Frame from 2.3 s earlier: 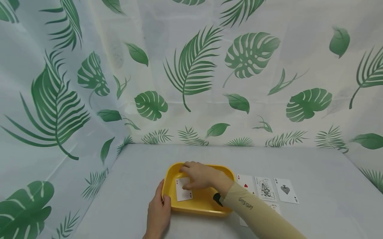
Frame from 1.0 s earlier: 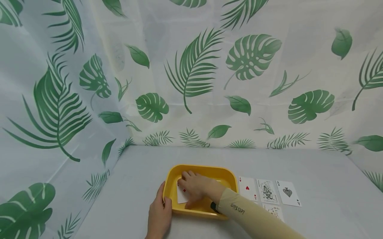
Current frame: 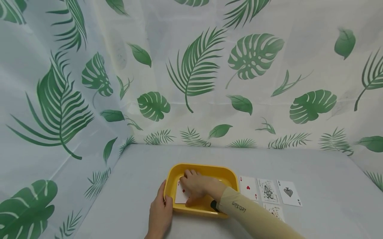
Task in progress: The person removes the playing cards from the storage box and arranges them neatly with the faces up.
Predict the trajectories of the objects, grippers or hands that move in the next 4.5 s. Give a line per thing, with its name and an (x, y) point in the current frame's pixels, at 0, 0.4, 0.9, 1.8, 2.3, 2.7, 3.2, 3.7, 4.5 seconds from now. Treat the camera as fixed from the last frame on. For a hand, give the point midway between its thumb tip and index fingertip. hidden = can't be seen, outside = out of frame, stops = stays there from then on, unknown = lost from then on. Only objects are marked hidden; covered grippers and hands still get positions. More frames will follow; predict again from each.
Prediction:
ace of diamonds playing card: (183, 191) (184, 189) (186, 185) (193, 178) (198, 177) (203, 176) (210, 174) (220, 175) (228, 177)
right hand: (189, 193) (190, 192) (192, 187) (199, 179) (204, 178) (209, 177) (217, 175) (225, 175) (234, 177)

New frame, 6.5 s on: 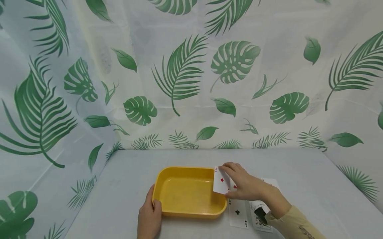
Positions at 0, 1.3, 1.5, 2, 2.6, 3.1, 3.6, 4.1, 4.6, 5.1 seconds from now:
ace of diamonds playing card: (222, 180) (228, 183) (229, 184) (232, 185) (235, 187) (237, 188) (240, 189) (243, 189) (246, 190) (247, 191)
right hand: (227, 181) (232, 184) (233, 184) (236, 186) (239, 187) (241, 188) (244, 189) (247, 189) (250, 190) (251, 191)

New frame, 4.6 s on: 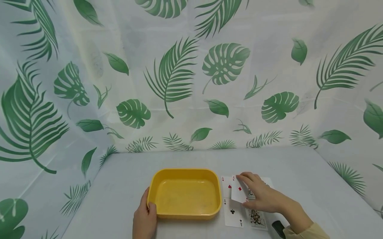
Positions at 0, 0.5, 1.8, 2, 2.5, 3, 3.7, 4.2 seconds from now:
ace of diamonds playing card: (240, 189) (241, 190) (253, 196) (254, 198) (257, 200) (262, 203) (269, 207) (274, 210)
right hand: (244, 189) (245, 190) (256, 197) (257, 198) (260, 201) (266, 205) (274, 210) (279, 215)

